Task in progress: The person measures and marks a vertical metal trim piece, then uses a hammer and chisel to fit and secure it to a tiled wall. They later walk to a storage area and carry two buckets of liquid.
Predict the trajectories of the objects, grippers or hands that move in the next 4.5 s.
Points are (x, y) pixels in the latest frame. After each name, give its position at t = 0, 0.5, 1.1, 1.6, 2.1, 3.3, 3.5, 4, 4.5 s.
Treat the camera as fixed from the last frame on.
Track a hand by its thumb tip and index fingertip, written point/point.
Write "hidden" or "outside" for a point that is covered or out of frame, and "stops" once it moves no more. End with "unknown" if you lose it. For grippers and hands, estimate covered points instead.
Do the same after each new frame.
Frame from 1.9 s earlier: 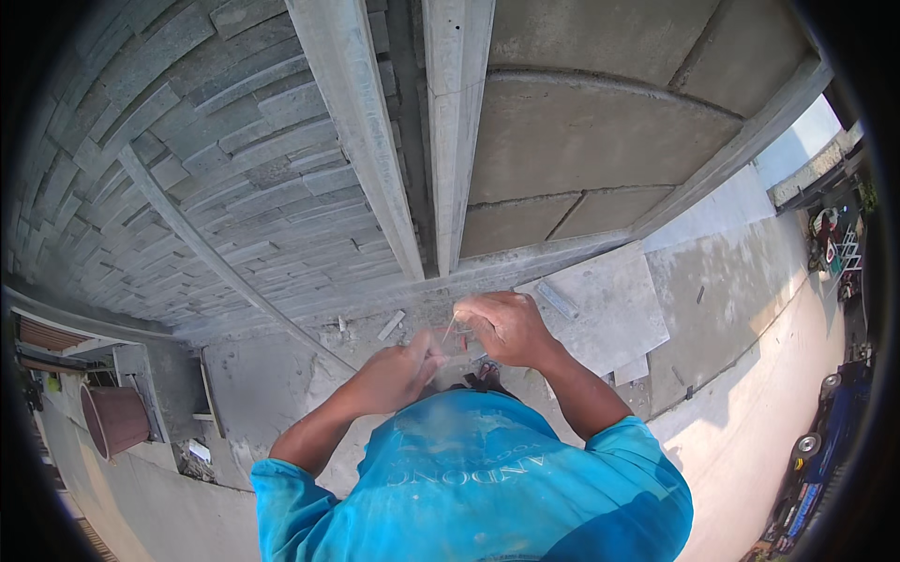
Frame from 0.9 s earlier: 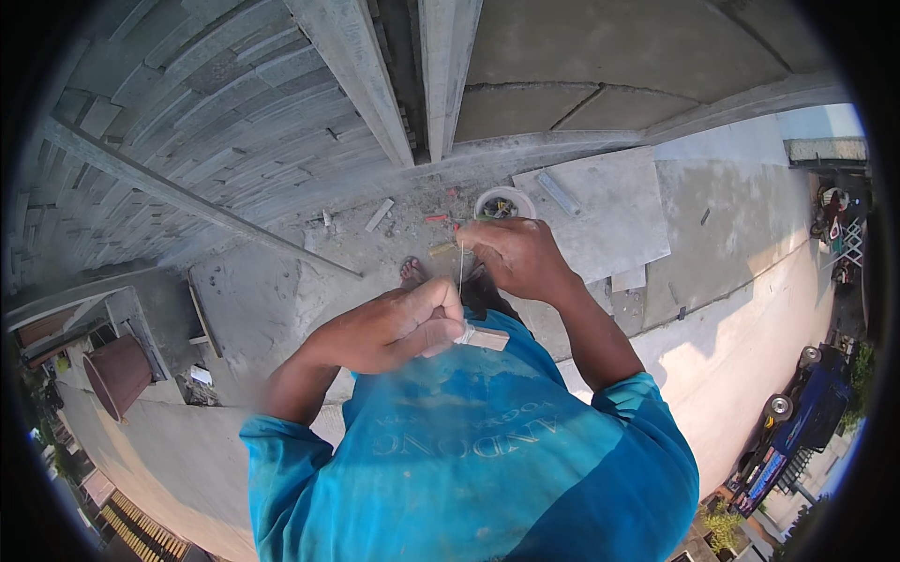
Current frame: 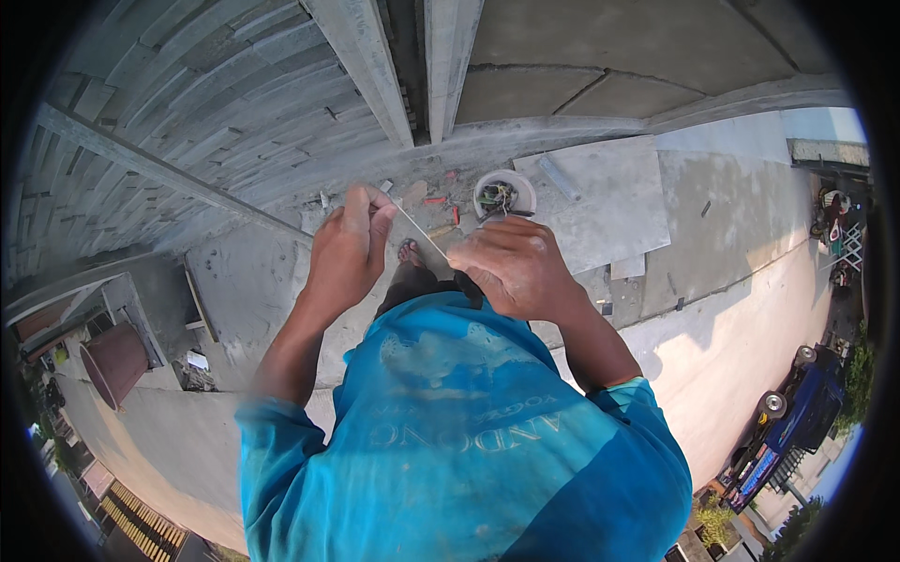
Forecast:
wooden stick wound with white string: (377, 201) (417, 206) (471, 214) (412, 207) (401, 205) (372, 325) (325, 201) (350, 326) (366, 337)
left hand: (421, 257)/(411, 258) (427, 273)/(415, 278) (415, 207)/(417, 208) (389, 234)/(393, 232) (395, 244)/(395, 244) (365, 275)/(356, 282) (333, 228)/(327, 237) (310, 274)/(315, 285) (337, 262)/(331, 271)
right hand: (459, 269)/(454, 265) (459, 258)/(459, 256) (471, 252)/(466, 254) (445, 232)/(446, 231) (443, 251)/(435, 245) (399, 279)/(394, 271) (382, 288)/(381, 277) (381, 252)/(377, 243) (374, 253)/(365, 243)

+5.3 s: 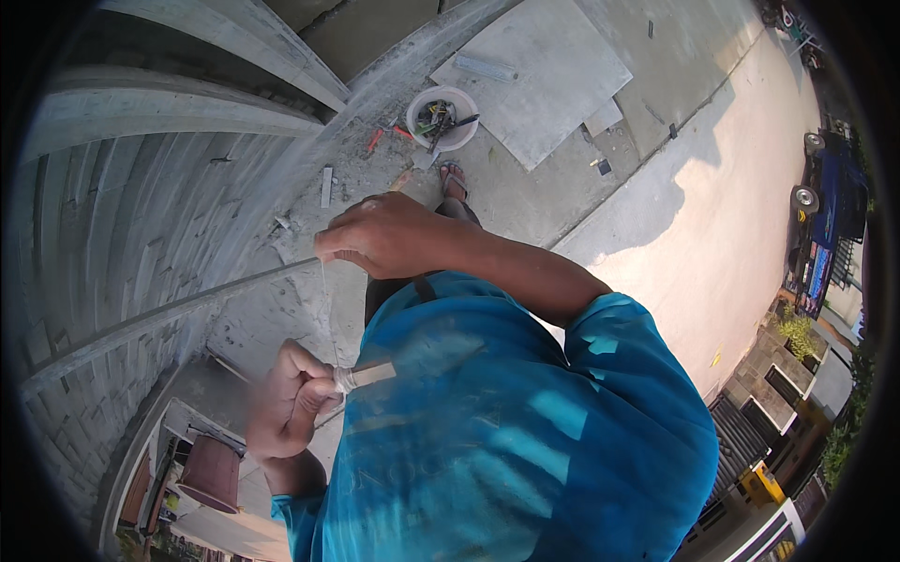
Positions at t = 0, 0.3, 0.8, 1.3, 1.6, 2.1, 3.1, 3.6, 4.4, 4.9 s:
wooden stick wound with white string: (361, 377) (409, 366) (402, 238) (321, 263) (331, 275) (432, 315) (348, 230) (335, 209) (433, 254) (427, 161)
left hand: (281, 355)/(291, 360) (316, 350)/(322, 354) (338, 279)/(344, 280) (316, 286)/(313, 288) (320, 296)/(321, 301) (359, 299)/(355, 303) (345, 259)/(344, 266) (300, 255)/(302, 259) (402, 240)/(401, 253) (419, 150)/(421, 159)
right hand: (337, 288)/(337, 287) (367, 263)/(364, 263) (395, 276)/(387, 277) (382, 259)/(375, 259) (376, 266)/(376, 264) (391, 241)/(379, 240) (396, 256)/(386, 254) (373, 269)/(367, 265) (411, 237)/(411, 229) (427, 163)/(428, 143)

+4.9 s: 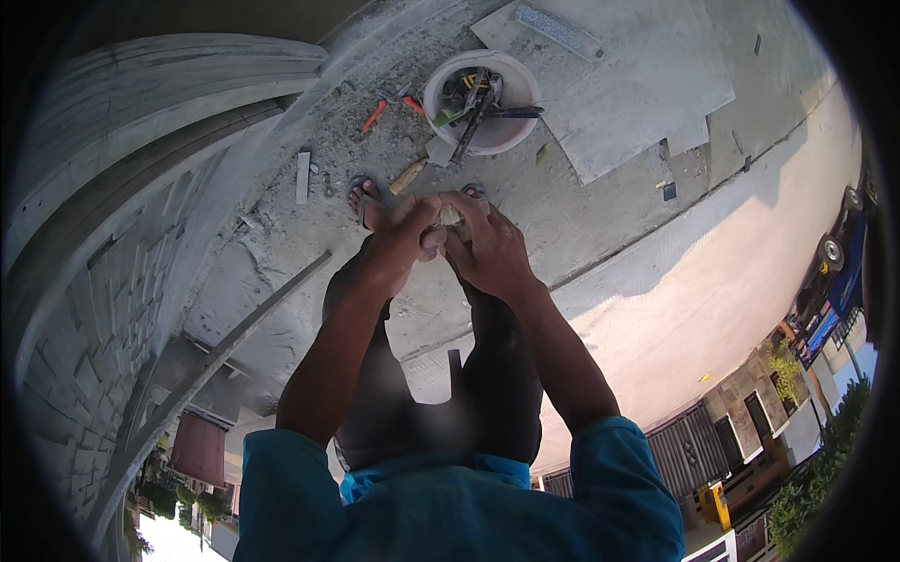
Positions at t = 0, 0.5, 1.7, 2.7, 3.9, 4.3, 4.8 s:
wooden stick wound with white string: (449, 216) (476, 85) (475, 73) (475, 73) hidden hidden hidden
hatchet-shaped hammer with dark handle: (471, 126) (471, 126) (471, 126) (490, 130) (557, 175) (562, 184) (566, 178)
left hand: (435, 208)/(437, 219) (304, 103)/(275, 107) (302, 86)/(299, 87) (397, 112)/(386, 99) (492, 114)/(486, 110) (495, 111)/(495, 110) (501, 106)/(502, 107)
right hand: (448, 233)/(455, 197) (482, 94)/(484, 78) (323, 76)/(328, 76) (482, 114)/(504, 106) (539, 195)/(557, 175) (541, 199)/(560, 182) (544, 195)/(567, 177)

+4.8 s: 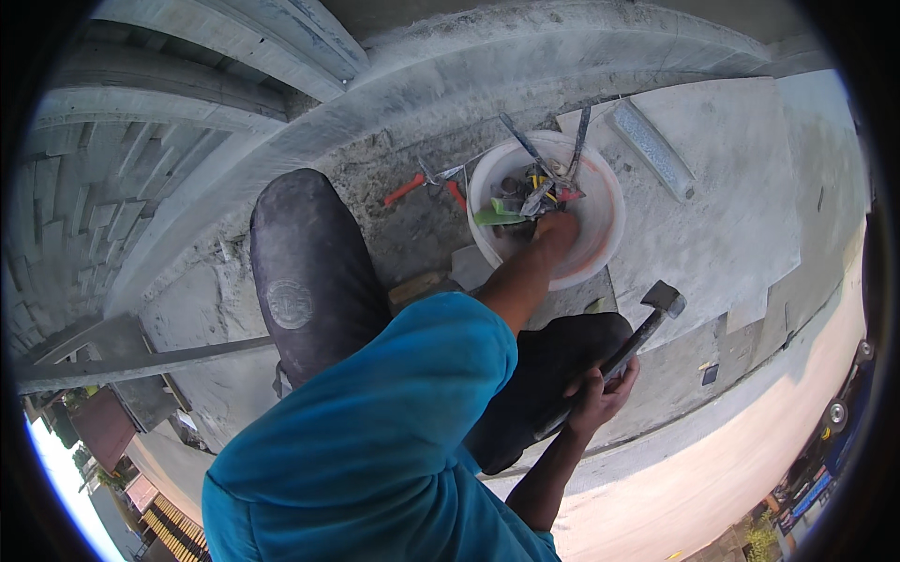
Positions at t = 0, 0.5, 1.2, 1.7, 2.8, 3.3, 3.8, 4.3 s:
hatchet-shaped hammer with dark handle: (627, 348) (624, 353) (617, 296) (440, 199) (391, 152) (367, 132) (354, 129) (369, 140)
small metal nail: hidden hidden (504, 218) (352, 99) (357, 88) (359, 86) (362, 86) (366, 86)
left hand: (561, 232)/(561, 233) (565, 236)/(565, 236) (515, 222)/(517, 214) (352, 111)/(366, 112) (355, 99)/(361, 96) stops
right hand: (593, 367)/(627, 346) (590, 372)/(625, 350) (580, 310)/(615, 292) (420, 232)/(430, 212) (380, 173)/(397, 161) (375, 156)/(394, 125) (367, 152)/(388, 123) (373, 158)/(391, 127)

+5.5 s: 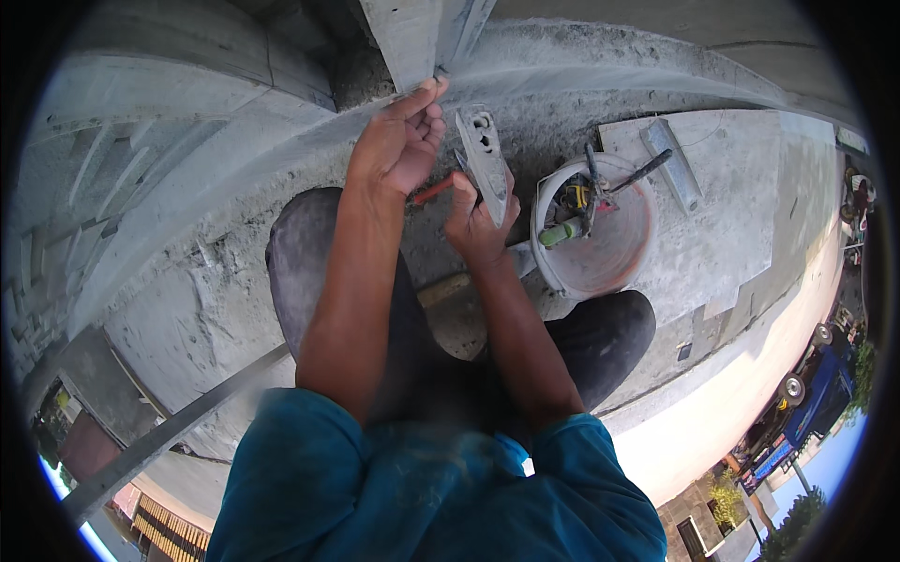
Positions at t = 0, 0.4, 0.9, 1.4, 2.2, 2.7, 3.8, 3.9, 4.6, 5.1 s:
hatchet-shaped hammer with dark handle: (485, 171) (457, 144) (462, 137) (502, 158) (489, 164) (462, 142) (478, 166) (500, 200) (453, 135) (467, 149)
left hand: (428, 87)/(434, 84) (425, 88)/(431, 87) (428, 85)/(433, 84) (423, 87)/(430, 88) (400, 86)/(392, 69) (405, 82)/(393, 75) (394, 90)/(386, 69) (396, 88)/(386, 67) (402, 77)/(386, 68) (394, 82)/(384, 62)

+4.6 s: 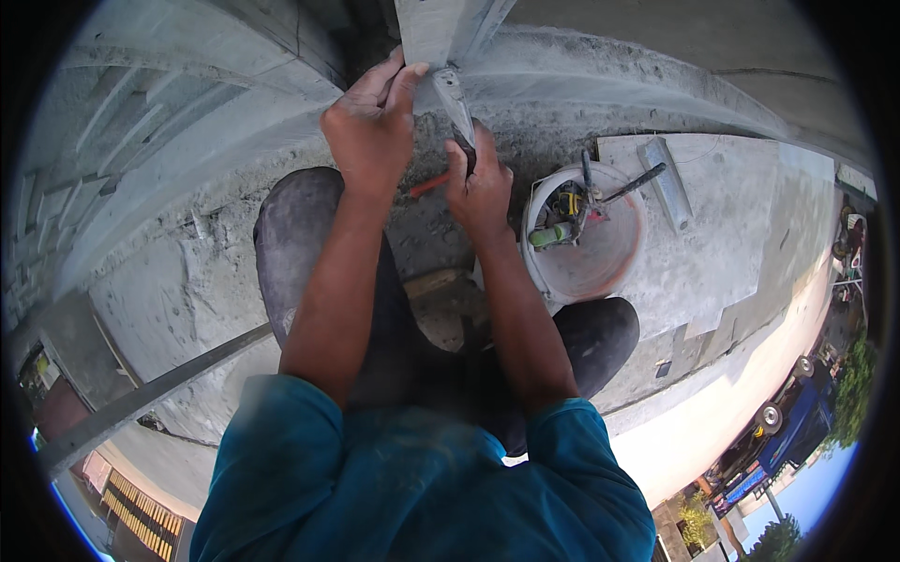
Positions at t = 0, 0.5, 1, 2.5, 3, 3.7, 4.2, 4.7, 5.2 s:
hatchet-shaped hammer with dark handle: (460, 129) (472, 144) (464, 136) (675, 336) (674, 327) hidden hidden hidden hidden
left hand: (420, 67)/(405, 56) (411, 70)/(405, 51) (412, 71)/(403, 49) (553, 237)/(545, 237) (565, 238)/(558, 236) unknown
right hand: (449, 148)/(462, 132) (455, 152)/(474, 128) (450, 150)/(468, 127) (692, 342)/(689, 321) (692, 330)/(687, 310) (762, 255)/(786, 246) unknown

